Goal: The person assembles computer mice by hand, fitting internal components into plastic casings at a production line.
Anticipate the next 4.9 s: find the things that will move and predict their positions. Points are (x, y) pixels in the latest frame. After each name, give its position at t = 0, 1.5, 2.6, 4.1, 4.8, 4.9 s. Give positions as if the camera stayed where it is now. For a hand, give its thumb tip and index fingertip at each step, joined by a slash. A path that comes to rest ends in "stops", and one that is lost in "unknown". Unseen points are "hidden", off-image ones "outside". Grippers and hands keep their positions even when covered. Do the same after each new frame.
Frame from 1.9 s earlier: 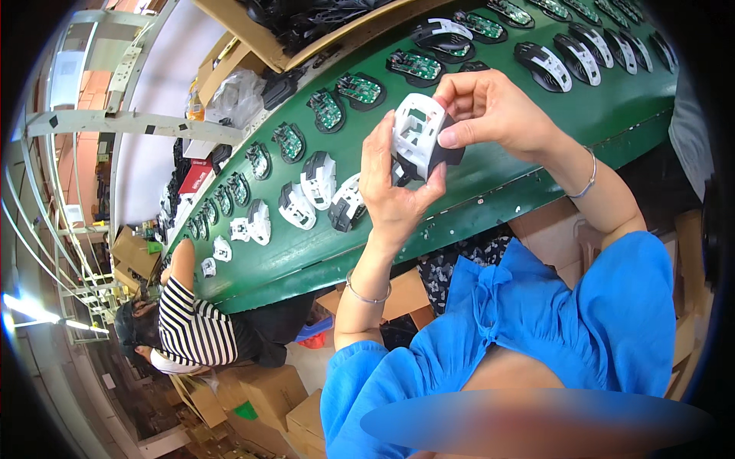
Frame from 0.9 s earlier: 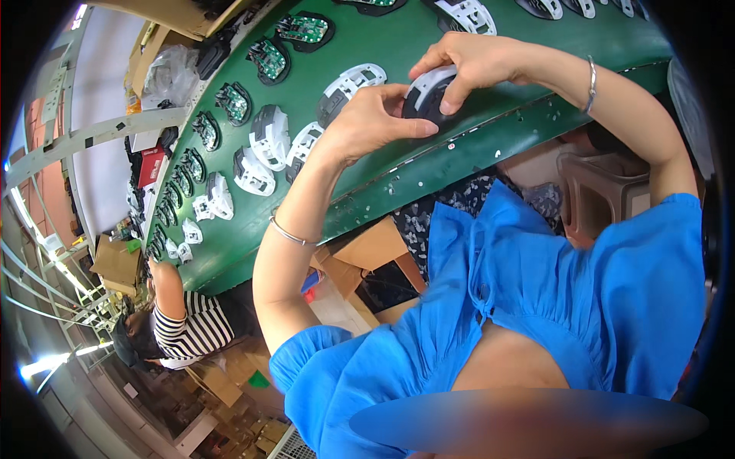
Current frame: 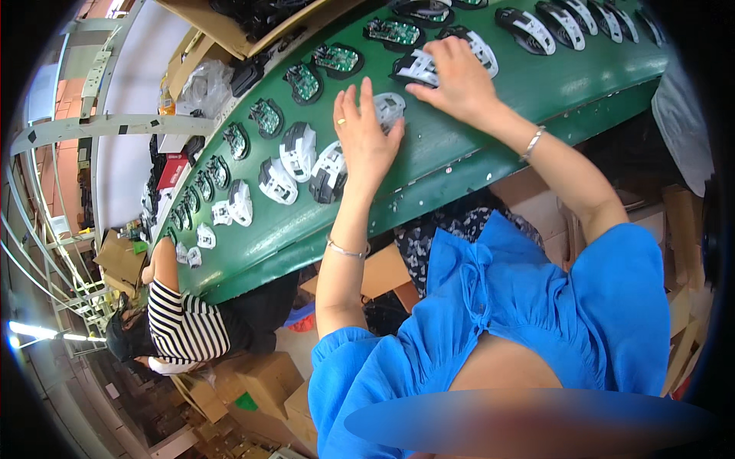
white mouse shell: (328, 172) (264, 181) (265, 188) (305, 186) (334, 177) (338, 172)
left hand: (396, 119)/(368, 83) (277, 185)/(249, 179) (285, 192)/(257, 182) (278, 188)/(302, 163) (313, 183)/(338, 153) (316, 180)/(338, 155)
right hand: (411, 88)/(431, 55) outside outside (413, 100)/(406, 73) (412, 116)/(412, 107) (406, 117)/(411, 114)

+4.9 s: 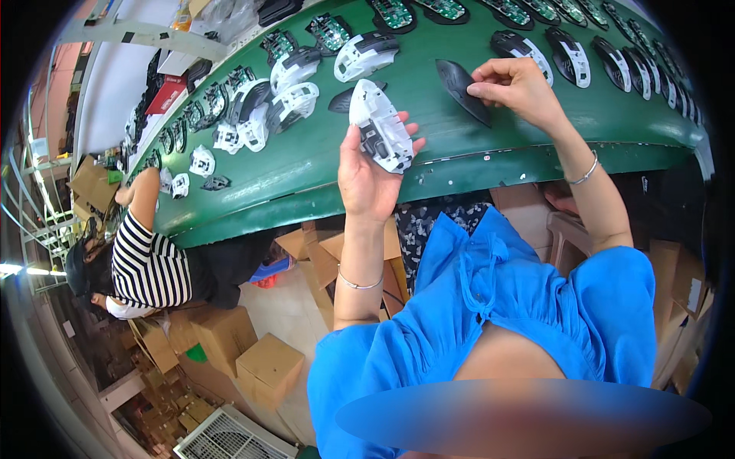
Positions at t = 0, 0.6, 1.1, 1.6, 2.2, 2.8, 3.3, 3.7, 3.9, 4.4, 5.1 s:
white mouse shell: (381, 126) (346, 153) (358, 99) (384, 57) (467, 63) (470, 100) (488, 127) (546, 193) (501, 118) (483, 63) (500, 61)
white mouse shell with black side: (366, 56) (366, 56) (366, 56) (366, 56) (366, 56) (366, 56) (366, 56) (366, 56) (366, 56) (366, 56) (401, 40)
black mouse side panel: (463, 92) (419, 109) (425, 106) (438, 97) (455, 136) (457, 122) (449, 115) hidden hidden hidden hidden
black mouse side panel: (342, 101) (342, 101) (342, 101) (342, 101) (342, 101) (342, 101) (342, 101) (342, 101) (342, 101) (342, 101) (362, 99)
left hand: (347, 128)/(380, 106) (355, 112)/(407, 78) (432, 124)/(390, 80) (435, 122)/(371, 74) (444, 157)/(403, 92) (446, 144)/(433, 111) (427, 127)/(426, 103) (426, 150)/(438, 93) (438, 117)/(448, 69) (370, 86)/(371, 63) (388, 29)/(369, 8)
right hand: (471, 89)/(475, 88) (432, 117)/(444, 109) (438, 124)/(460, 122) (445, 123)/(465, 116) (456, 142)/(444, 126) (467, 125)/(462, 88) (448, 108)/(444, 94) (475, 92)/(459, 81) (472, 126)/(477, 73) (495, 96)/(508, 57) (405, 82)/(399, 71)

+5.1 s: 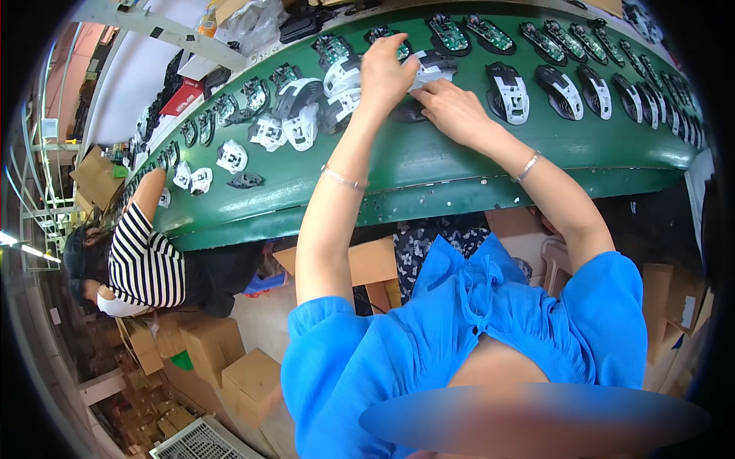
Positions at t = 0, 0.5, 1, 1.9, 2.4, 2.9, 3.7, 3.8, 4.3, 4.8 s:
white mouse shell with black side: (427, 69) (426, 64) (437, 102) (419, 113) (423, 117) (419, 109) (437, 134) (443, 136) (438, 148) (481, 84)
black mouse side panel: (408, 111) (500, 86) (478, 89) (420, 134) (414, 137) (419, 121) (435, 147) (441, 143) (428, 161) hidden
left hand: (416, 58)/(401, 38) (428, 88)/(415, 54) (453, 98)/(411, 88) (382, 92)/(435, 99) (369, 92)/(424, 94) (433, 122)/(397, 84) (424, 168)/(406, 131) (433, 167)/(421, 141) (428, 165)/(419, 119) (407, 84)/(396, 47)
right hand: (427, 107)/(423, 96) (498, 99)/(499, 104) (474, 90)/(475, 91) (439, 124)/(448, 119) (445, 131)/(455, 127) (450, 145)/(449, 124) (457, 128)/(456, 85) (452, 155)/(440, 114) (454, 166)/(445, 133) (469, 81)/(496, 64)

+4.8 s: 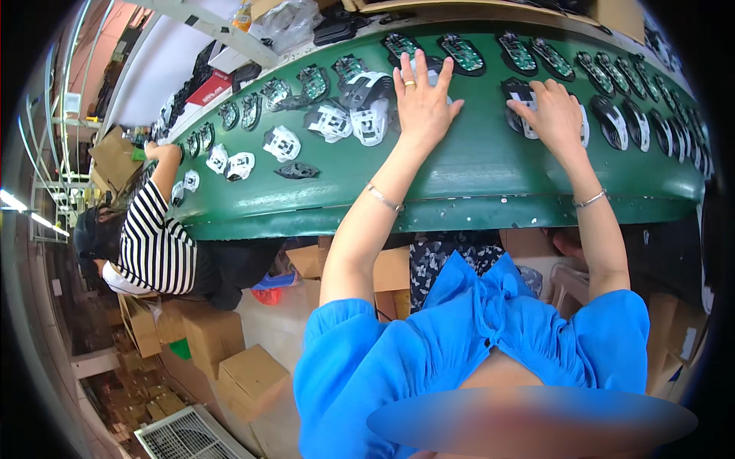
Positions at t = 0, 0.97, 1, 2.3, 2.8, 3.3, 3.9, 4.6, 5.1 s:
white mouse shell with black side: (414, 123) (408, 144) (408, 144) (430, 143) (435, 145) (434, 151) (448, 160) (478, 149) (470, 149)
black mouse side panel: (297, 171) (353, 114) (376, 108) (478, 139) (444, 144) (449, 161) (473, 176) (482, 154) (471, 151)
left hand: (455, 98)/(450, 63) (418, 154)/(406, 121) (413, 158)/(402, 124) (399, 131)/(432, 121) (417, 139)/(437, 123) (455, 178)/(410, 122) (462, 194)/(415, 122) (465, 170)/(454, 137) (452, 169)/(454, 147)
right hand: (512, 103)/(535, 90) (370, 130)/(370, 120) (401, 120)/(402, 109) (487, 135)/(491, 137) (447, 139)/(467, 147) (465, 170)/(483, 176) (471, 190)/(467, 167) (485, 167)/(481, 130) (484, 157)/(475, 143)

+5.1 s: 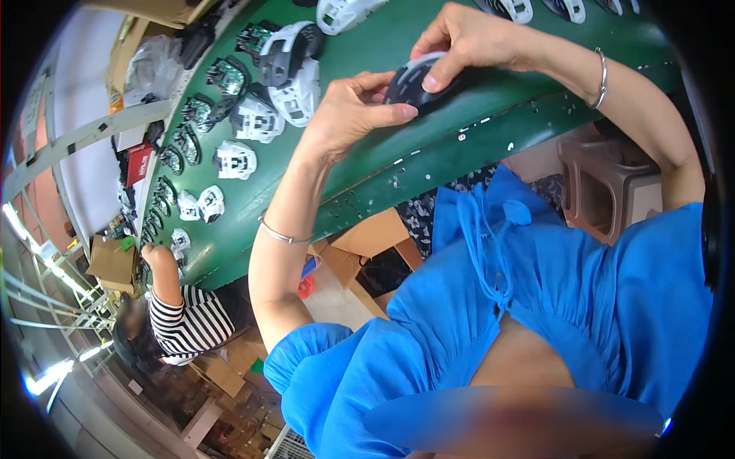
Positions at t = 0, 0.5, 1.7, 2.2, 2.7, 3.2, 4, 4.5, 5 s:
white mouse shell with black side: (420, 83) (456, 22) (437, 80) stops
white mouse shell with black side: (348, 10) hidden (326, 127) (341, 123) (318, 128) (320, 170) (301, 172) (297, 190) (312, 221)
black mouse side panel: hidden hidden (342, 27) (354, 64) (364, 96) (406, 70) (302, 183) (311, 176) (345, 217)
left hand: (410, 116)/(403, 85) outside (318, 126)/(317, 102) (350, 128)/(314, 98) (359, 133)/(295, 114) (298, 133)/(268, 119) (284, 187)/(292, 143) (304, 186)/(290, 144) (364, 217)/(272, 192)
right hand: (441, 91)/(425, 73) (452, 23)/outside (359, 19)/(339, 3) (319, 89)/(260, 35) (373, 97)/(372, 83) (405, 54)/(385, 38) (298, 164)/(313, 156) (303, 171)/(329, 160) (328, 225)/(316, 199)

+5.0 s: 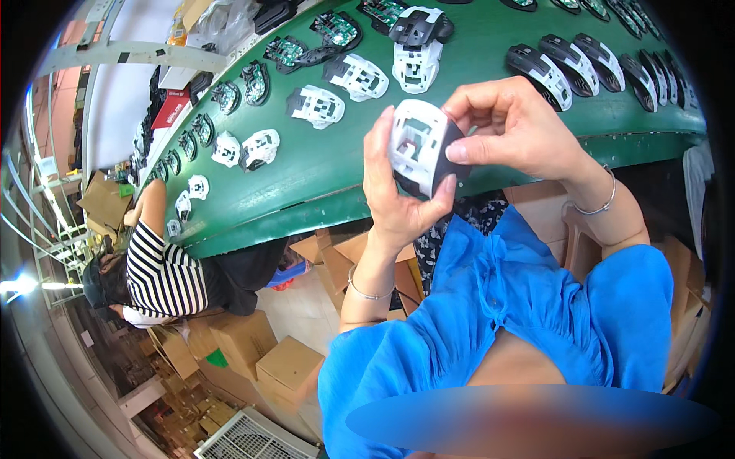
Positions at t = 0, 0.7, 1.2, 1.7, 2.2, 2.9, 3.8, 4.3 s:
white mouse shell with black side: (423, 147) (457, 119) (460, 132) (484, 97) (499, 113) stops
black and white mouse shell: (420, 26) (420, 26) (420, 26) (427, 36) (179, 155) (351, 124) (392, 117) (413, 142)
black mouse side panel: (450, 155) (462, 125) hidden hidden hidden hidden hidden hidden
black mouse side panel: (314, 56) (314, 56) (314, 56) (314, 56) (316, 52) (390, 69) (455, 93) (456, 93)
left hand: (448, 175)/(384, 113) (451, 159)/(433, 123) (449, 158)/(454, 109) (439, 68)/(437, 23) (188, 151)/(168, 155) (320, 138)/(363, 105) (424, 136)/(379, 100) (373, 154)/(423, 111)
right hand: (449, 147)/(435, 127) (471, 139)/(456, 89) (479, 159)/(470, 114) (498, 127)/(519, 84) (330, 45)/(328, 38) (396, 77)/(422, 74) (471, 94)/(468, 65) (476, 88)/(461, 66)

